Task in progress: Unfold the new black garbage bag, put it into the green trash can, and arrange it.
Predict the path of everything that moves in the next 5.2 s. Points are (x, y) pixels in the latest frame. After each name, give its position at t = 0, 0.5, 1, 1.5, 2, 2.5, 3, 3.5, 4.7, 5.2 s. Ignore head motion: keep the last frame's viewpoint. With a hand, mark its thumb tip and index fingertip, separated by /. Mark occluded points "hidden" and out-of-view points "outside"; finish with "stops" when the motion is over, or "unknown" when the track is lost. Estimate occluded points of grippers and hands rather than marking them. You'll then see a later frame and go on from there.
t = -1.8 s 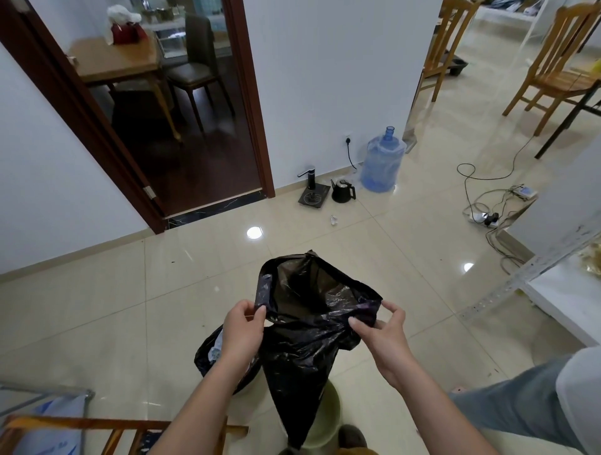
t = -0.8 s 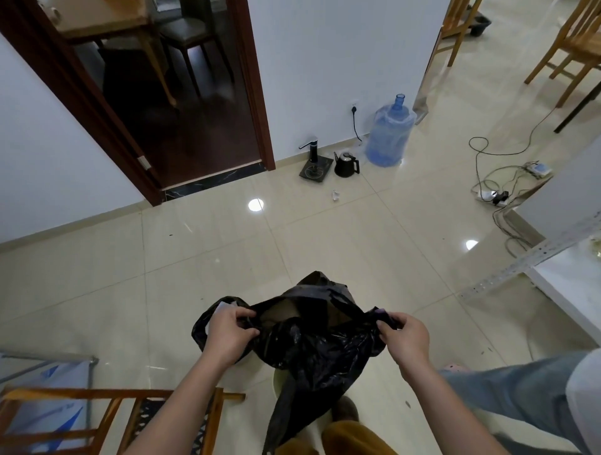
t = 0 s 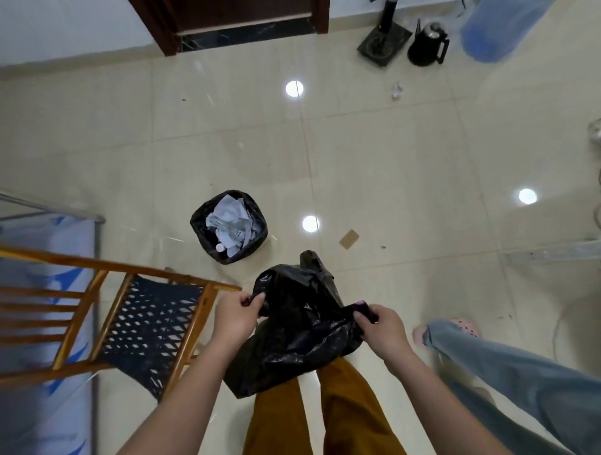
empty black garbage bag: (296, 324) (295, 302) (302, 278) (297, 285) (300, 287) (302, 287) (304, 291) (297, 303) (303, 305) (298, 296)
left hand: (262, 291)/(265, 308) (267, 287)/(270, 297) (276, 271)/(284, 272) (280, 287)/(268, 290) (294, 287)/(285, 287) (295, 287)/(281, 286) (281, 293)/(281, 289) (263, 308)/(256, 296) (279, 339)/(286, 332) (285, 316)/(291, 305)
right hand: (355, 312)/(353, 317) (338, 289)/(333, 291) (336, 273)/(330, 268) (333, 281)/(328, 275) (334, 297)/(329, 288) (337, 299)/(332, 294) (335, 306)/(333, 301) (329, 325)/(333, 312) (329, 322)/(337, 307) (331, 307)/(327, 294)

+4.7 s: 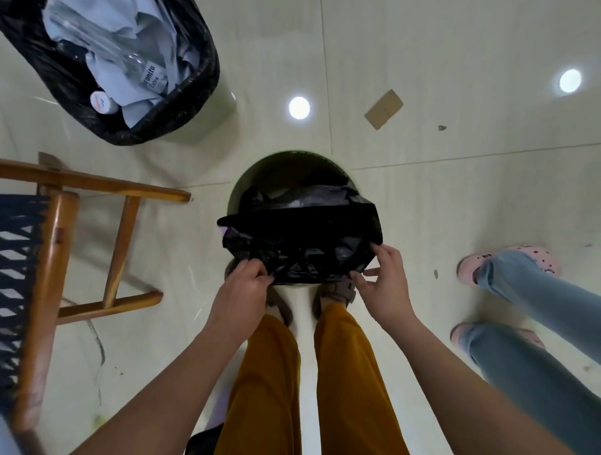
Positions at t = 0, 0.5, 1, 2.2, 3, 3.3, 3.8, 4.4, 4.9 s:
empty black garbage bag: (302, 236) (294, 222) (302, 218) (302, 212) (308, 220) (337, 173) (339, 179) (339, 183) (336, 178)
round green trash can: (296, 202) (296, 202) (296, 202) (294, 245) (304, 253) (337, 202) (343, 188) (336, 187) (336, 187)
left hand: (255, 301)/(267, 287) (265, 265)/(278, 240) (276, 216)/(285, 174) (283, 209)/(281, 151) (246, 210)/(244, 174) (291, 179)/(293, 142) (296, 218)/(292, 203) (289, 225)/(287, 204) (272, 244)/(273, 219)
right hand: (352, 271)/(369, 240) (364, 247)/(357, 220) (333, 221)/(329, 181) (328, 216)/(341, 168) (369, 231)/(359, 193) (380, 192)/(399, 154) (368, 235)/(374, 223) (382, 249)/(389, 229) (380, 248)/(397, 224)

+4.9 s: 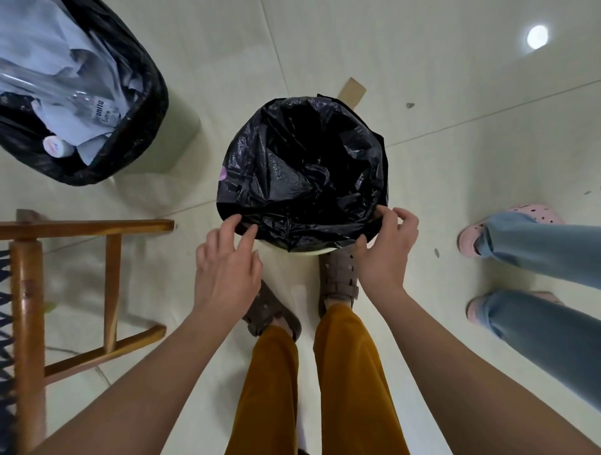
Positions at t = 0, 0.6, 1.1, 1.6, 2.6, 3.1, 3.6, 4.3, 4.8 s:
empty black garbage bag: (305, 174) (303, 177) (304, 178) (304, 169) (310, 157) (308, 165) (307, 163) (314, 166) (317, 153)
round green trash can: (305, 183) (305, 183) (305, 183) (305, 183) (310, 160) (307, 169) (308, 170) (312, 172) (314, 161)
left hand: (252, 254)/(249, 228) (255, 262)/(268, 251) (254, 264)/(265, 240) (257, 208)/(240, 201) (232, 145)/(239, 168) (215, 158)/(214, 158) (292, 191)/(281, 165) (268, 191)/(239, 156) (263, 188)/(254, 174)
right hand: (365, 236)/(378, 208) (338, 245)/(353, 219) (335, 247)/(355, 212) (350, 215)/(383, 173) (358, 165)/(375, 142) (358, 181)/(381, 140) (355, 193)/(378, 147) (360, 193)/(396, 162) (372, 184)/(405, 150)

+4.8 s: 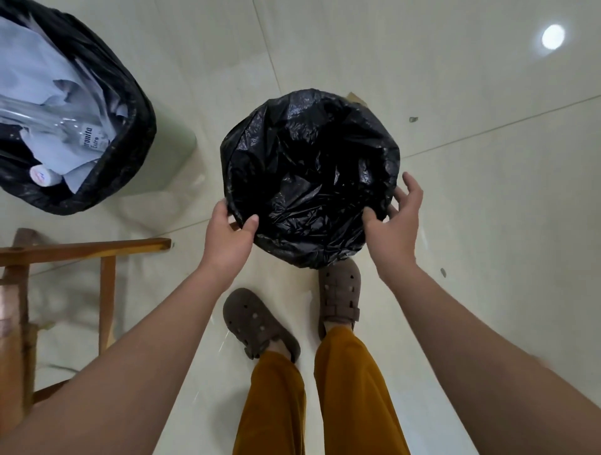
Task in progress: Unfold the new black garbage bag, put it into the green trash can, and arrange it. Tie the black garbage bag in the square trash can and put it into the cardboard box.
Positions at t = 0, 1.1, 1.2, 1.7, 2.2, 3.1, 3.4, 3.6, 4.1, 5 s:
empty black garbage bag: (310, 176) (330, 169) (334, 165) (380, 71) (394, 52) (398, 62) stops
round green trash can: (310, 182) (327, 173) (330, 171) (371, 86) (381, 72) (328, 96) stops
filled black garbage bag with purple drawstring: (68, 111) (68, 111) (68, 111) (68, 111) (68, 111) (68, 111) (68, 111) (68, 111) (71, 120) (77, 123)
left hand: (253, 214)/(244, 199) (269, 164)/(272, 122) (274, 167)/(277, 126) (315, 93)/(306, 43) (329, 86)/(313, 35) (53, 174)/outside outside outside outside outside
right hand: (368, 210)/(403, 175) (380, 218)/(401, 176) (390, 209)/(407, 169) (440, 111)/(479, 70) (441, 107)/(484, 64) (176, 166)/(210, 93) (93, 111)/(113, 34) (92, 86)/(113, 21) (111, 85)/(122, 46) (119, 73)/(141, 91)

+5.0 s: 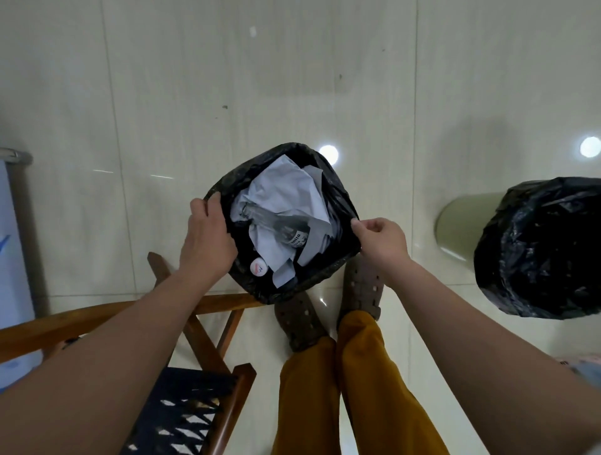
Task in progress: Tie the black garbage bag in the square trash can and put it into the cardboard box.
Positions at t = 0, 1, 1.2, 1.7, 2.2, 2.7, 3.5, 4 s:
filled black garbage bag with purple drawstring: (284, 222) (282, 219) (282, 220) (282, 219) (280, 219) (275, 224) (275, 223) (274, 231)
left hand: (227, 233)/(216, 191) (233, 254)/(226, 218) (234, 258)/(221, 220) (233, 262)/(207, 222) (235, 254)/(221, 255) (222, 270)/(218, 262) (231, 268)/(228, 276) (221, 248)/(223, 262)
right hand: (355, 217)/(357, 225) (339, 246)/(374, 214) (347, 257)/(375, 217) (355, 249)/(369, 229) (353, 229)/(356, 219) (335, 219)/(339, 222) (332, 247)/(340, 227) (320, 238)/(332, 221)

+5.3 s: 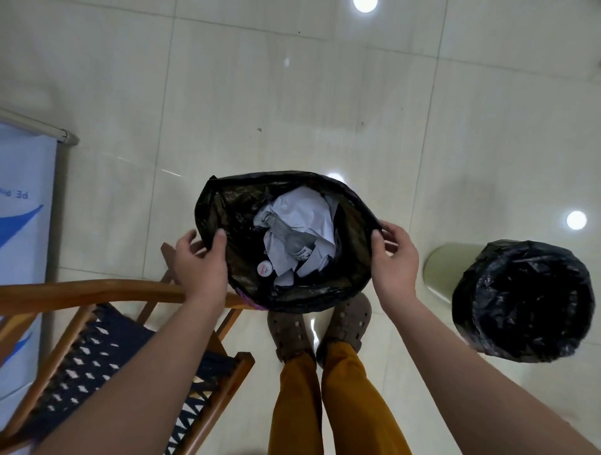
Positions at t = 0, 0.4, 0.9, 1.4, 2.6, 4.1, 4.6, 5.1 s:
filled black garbage bag with purple drawstring: (286, 240) (286, 246) (284, 244) (287, 248) (286, 226) (291, 242) (290, 244) (287, 239)
left hand: (218, 228)/(199, 227) (243, 290)/(246, 294) (247, 287)/(242, 293) (228, 267)/(234, 278) (341, 225)/(353, 197) (285, 246)/(292, 243) (280, 236)/(280, 237) (257, 254)/(255, 253)
right hand: (377, 231)/(377, 222) (368, 276)/(363, 270) (335, 207)/(345, 190) (371, 229)/(365, 228) (331, 212)/(322, 208) (307, 217)/(290, 205) (284, 221)/(291, 258) (342, 211)/(338, 215)

